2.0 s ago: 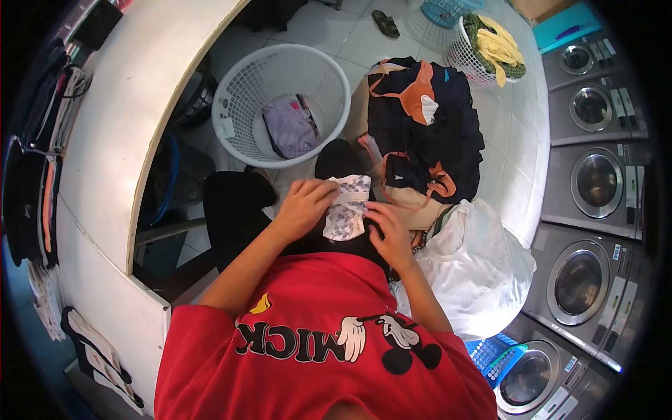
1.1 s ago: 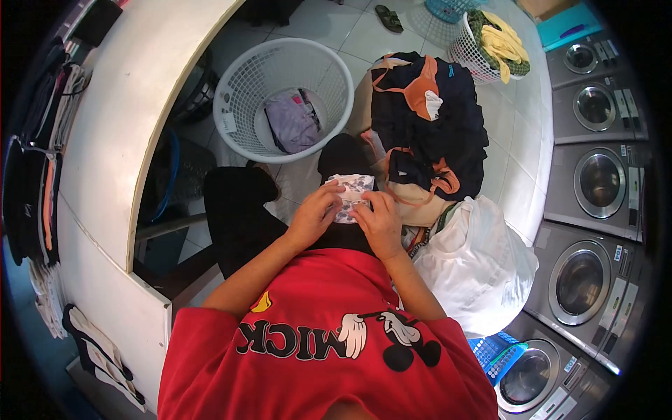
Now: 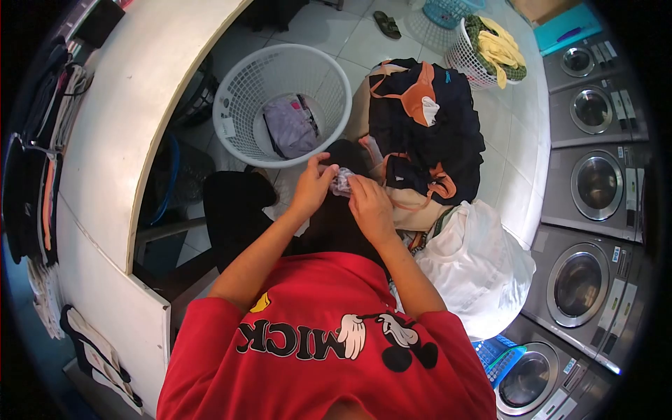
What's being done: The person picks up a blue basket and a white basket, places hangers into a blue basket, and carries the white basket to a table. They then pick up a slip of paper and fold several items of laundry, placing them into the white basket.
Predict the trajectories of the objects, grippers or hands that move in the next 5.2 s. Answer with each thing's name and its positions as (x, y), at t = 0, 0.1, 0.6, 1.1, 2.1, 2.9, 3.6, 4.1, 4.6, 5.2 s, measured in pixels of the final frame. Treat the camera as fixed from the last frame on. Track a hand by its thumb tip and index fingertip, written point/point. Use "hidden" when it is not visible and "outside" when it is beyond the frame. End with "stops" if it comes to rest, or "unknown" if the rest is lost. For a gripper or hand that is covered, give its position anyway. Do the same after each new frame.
white floral underwear: (342, 182) (340, 181) (341, 167) (338, 181) (321, 197) (310, 107) stops
black bra: (428, 146) (428, 146) (428, 146) (428, 146) (428, 146) (433, 143) (420, 165) (401, 183) (440, 178) (550, 146)
left hand: (335, 169)/(325, 158) (325, 170)/(315, 160) (329, 174)/(328, 167) (317, 171)/(320, 172) (304, 184)/(302, 174) (272, 179)/(272, 173) (336, 170)/(336, 160) (389, 194)/(387, 164) (387, 166)/(385, 156) (497, 184)/(501, 142)
right hand: (353, 198)/(353, 180) (355, 195)/(355, 176) (346, 182)/(351, 168) (341, 182)/(337, 166) (313, 197)/(313, 178) (411, 152)/(424, 147) (386, 176)/(390, 175) (424, 193)/(429, 195) (502, 190)/(495, 177) (597, 183)/(595, 156)

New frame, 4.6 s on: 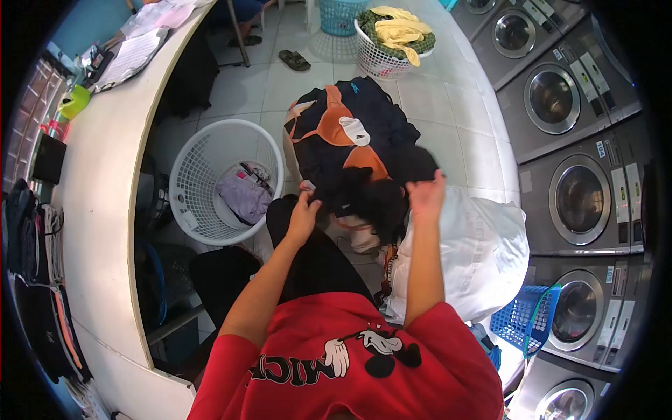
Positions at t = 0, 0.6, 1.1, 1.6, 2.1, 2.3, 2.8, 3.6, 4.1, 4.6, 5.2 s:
black bra: (370, 192) (413, 124) (216, 213) (218, 247) (219, 230) (203, 237) (195, 216) (228, 182) (242, 183) (237, 193) (258, 186)
left hand: (322, 203)/(318, 195) (389, 188)/(385, 141) (257, 173)/(246, 159) (220, 204)/(214, 204) (219, 195)/(199, 183) (205, 194)/(174, 179) (231, 218)/(205, 205) (229, 211)/(237, 202) (221, 215)/(232, 209) (262, 222)/(251, 209) (240, 237)/(239, 226)
right hand: (440, 170)/(428, 161) (500, 120)/(480, 94) (281, 155)/(286, 124) (255, 208)/(261, 192) (268, 187)/(266, 174) (271, 179)/(266, 168) (255, 136)/(257, 121) (287, 134)/(288, 120) (311, 131)/(311, 120) (276, 142)/(271, 130) (317, 126)/(321, 115)

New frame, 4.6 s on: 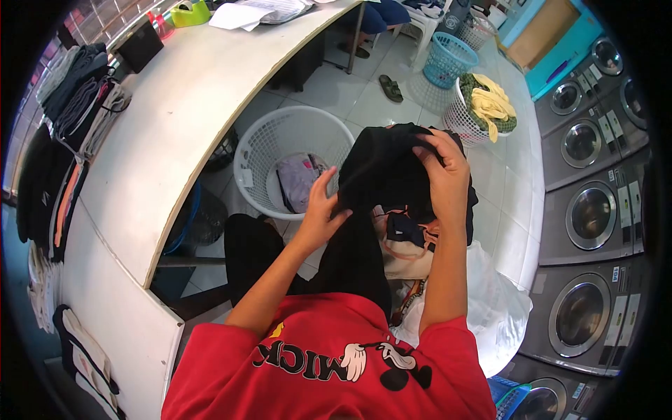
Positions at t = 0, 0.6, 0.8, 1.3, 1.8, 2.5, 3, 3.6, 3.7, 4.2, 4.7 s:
black bra: (388, 168) (393, 173) (392, 179) (335, 221) (353, 246) (352, 242) (350, 244) (350, 246) (351, 249) (350, 234) (351, 226)
left hand: (347, 207)/(345, 192) (319, 211)/(324, 201) (316, 210)/(320, 200) (303, 172)/(307, 167) (327, 192)/(330, 188) (332, 198)/(324, 200) (341, 188)/(336, 191) (346, 199)/(340, 205) (348, 208)/(338, 206) (340, 173)/(338, 169) (346, 157)/(334, 141)
right hand: (421, 149)/(421, 139) (436, 155)/(441, 147) (436, 156)/(442, 142) (387, 262)/(371, 254) (367, 295)/(349, 291) (359, 292)/(352, 282) (356, 291)/(350, 282) (355, 294)/(348, 284) (353, 295)/(346, 286) (357, 293)/(349, 284) (351, 300)/(344, 284)

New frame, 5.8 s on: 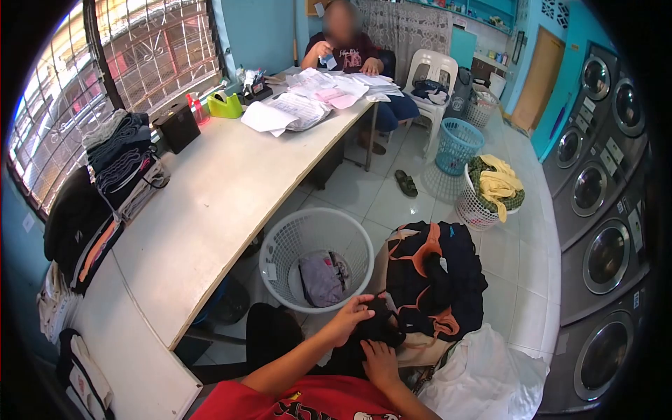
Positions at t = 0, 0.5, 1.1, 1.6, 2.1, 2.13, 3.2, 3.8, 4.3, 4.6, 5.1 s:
black bra: (378, 325) (372, 327) (370, 326) (391, 335) (392, 328) (391, 330) (364, 318) (364, 322) (372, 318) stops
left hand: (373, 311)/(373, 296) (360, 324)/(358, 311) (357, 333)/(349, 314) (367, 331)/(370, 312) (370, 334)/(370, 329) (371, 335)/(372, 328) (343, 315)/(346, 299) (348, 322)/(352, 311) (355, 329)/(359, 315) (356, 330)/(363, 321) (357, 328)/(363, 306)
right hand: (364, 363)/(364, 343) (364, 362)/(365, 348) (367, 360)/(367, 346) (377, 363)/(376, 351) (380, 362)/(383, 348) (380, 362)/(383, 347) (418, 324)/(416, 319) (433, 315)/(430, 300) (370, 332)/(387, 305) (372, 333)/(379, 313) (374, 335)/(385, 314)

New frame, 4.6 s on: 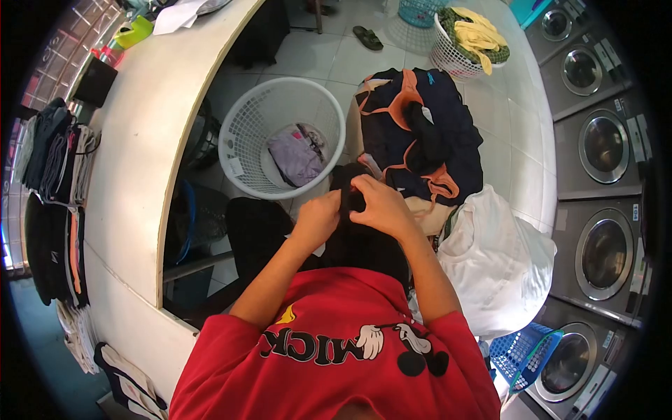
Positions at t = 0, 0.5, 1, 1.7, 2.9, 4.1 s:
black bra: (350, 191) (352, 195) (354, 192) (349, 195) (347, 202) (307, 202)
left hand: (335, 210)/(341, 197) (336, 208)/(336, 177) (337, 209)/(339, 176) (341, 214)/(345, 182) (332, 196)/(326, 183) (273, 201)/(275, 197)
right hand: (355, 212)/(358, 184) (358, 213)/(367, 182) (358, 203)/(363, 184) (354, 205)/(353, 181) (361, 204)/(367, 200) (319, 204)/(323, 186)

